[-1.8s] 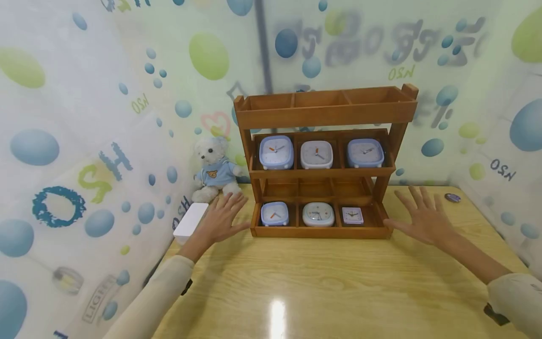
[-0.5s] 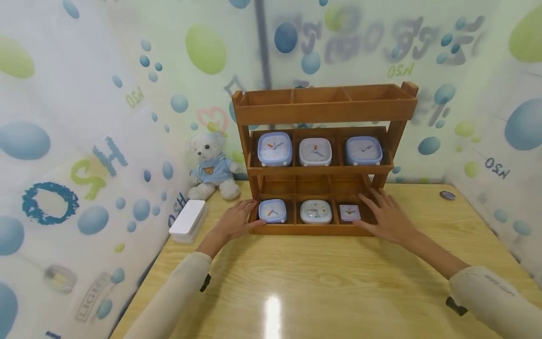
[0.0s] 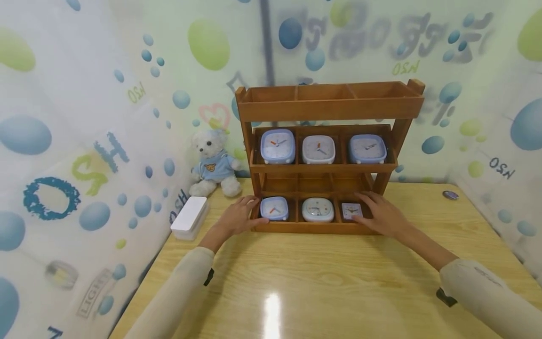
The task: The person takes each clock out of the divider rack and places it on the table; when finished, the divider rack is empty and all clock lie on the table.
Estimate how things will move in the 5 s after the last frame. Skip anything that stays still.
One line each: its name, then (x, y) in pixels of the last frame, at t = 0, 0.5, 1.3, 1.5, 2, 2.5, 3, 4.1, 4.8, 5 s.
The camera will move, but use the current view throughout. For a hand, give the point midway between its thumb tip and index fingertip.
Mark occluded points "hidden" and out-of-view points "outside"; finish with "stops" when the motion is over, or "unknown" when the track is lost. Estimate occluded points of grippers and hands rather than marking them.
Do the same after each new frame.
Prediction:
small square lilac clock: (351, 211) (352, 211) (352, 210) (353, 211) (358, 209) (375, 206) (406, 202) (402, 201) stops
right hand: (350, 206) (347, 209) (345, 213) (346, 213) (351, 211) (367, 209) (397, 205) (396, 203) (395, 200) (390, 202)

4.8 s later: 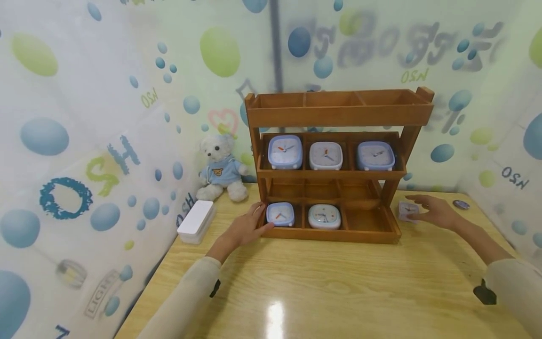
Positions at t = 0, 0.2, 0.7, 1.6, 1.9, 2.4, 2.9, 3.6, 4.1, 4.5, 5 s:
white oval clock: (324, 217) (324, 217) (324, 217) (324, 217) (324, 217) (324, 216) (323, 216) (323, 217) (325, 207) (338, 208) (373, 210)
right hand: (403, 208) (399, 209) (374, 213) (335, 211) (323, 213) (315, 218) (314, 220) (314, 219) (315, 209) (329, 210) (363, 212)

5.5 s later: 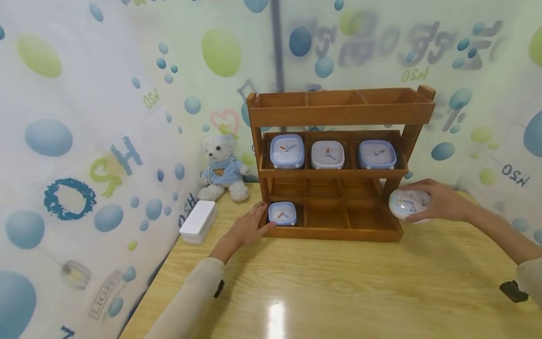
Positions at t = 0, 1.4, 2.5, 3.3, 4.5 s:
white oval clock: (410, 203) (442, 216) (443, 220) stops
right hand: (399, 207) (433, 214) (401, 211) (343, 211) (280, 211)

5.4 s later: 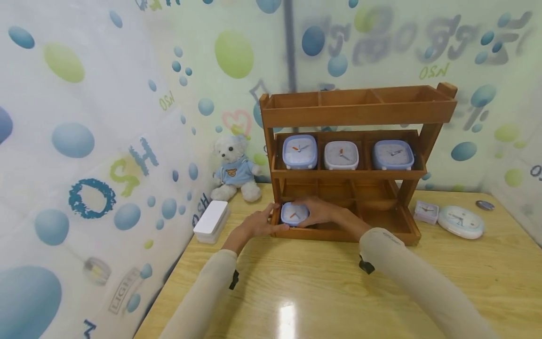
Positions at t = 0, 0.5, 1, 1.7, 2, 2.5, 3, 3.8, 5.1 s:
small blue rounded clock: (295, 214) (307, 208) (337, 211) (401, 209) (429, 209) (447, 217) (439, 226) (439, 231) (439, 231)
right hand: (290, 216) (301, 209) (331, 212) (395, 212) (423, 212) (441, 220) (433, 228) (432, 229) (409, 162)

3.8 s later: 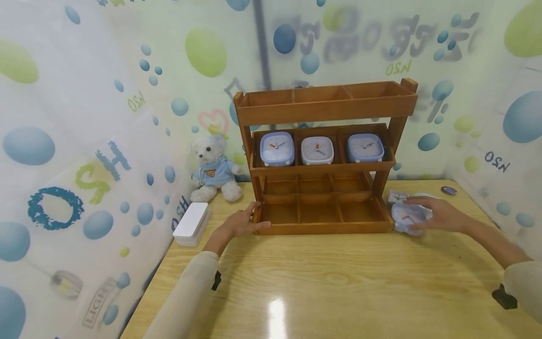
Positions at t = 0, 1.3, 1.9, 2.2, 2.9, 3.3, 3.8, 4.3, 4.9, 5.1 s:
wide periwinkle clock: (366, 148) (366, 148) (365, 147) (365, 147) (363, 145) (365, 143) (380, 154) (413, 175) (441, 205) (444, 211)
right hand: (403, 216) (379, 154) (359, 149) (357, 149) (352, 146) (356, 145) (371, 157) (401, 179) (430, 208) (434, 213)

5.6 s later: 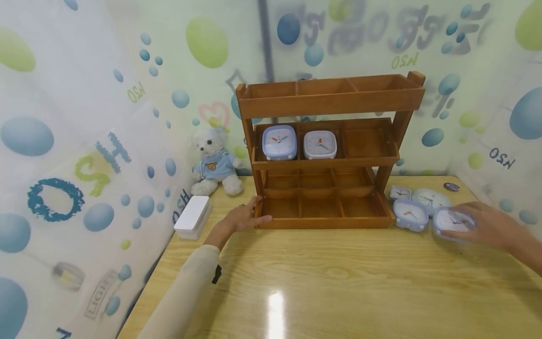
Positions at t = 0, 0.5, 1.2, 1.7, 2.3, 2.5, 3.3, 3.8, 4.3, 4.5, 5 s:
right hand: (443, 223) (439, 228) (433, 216) (402, 188) (368, 165) (360, 160) (324, 147) (312, 146) stops

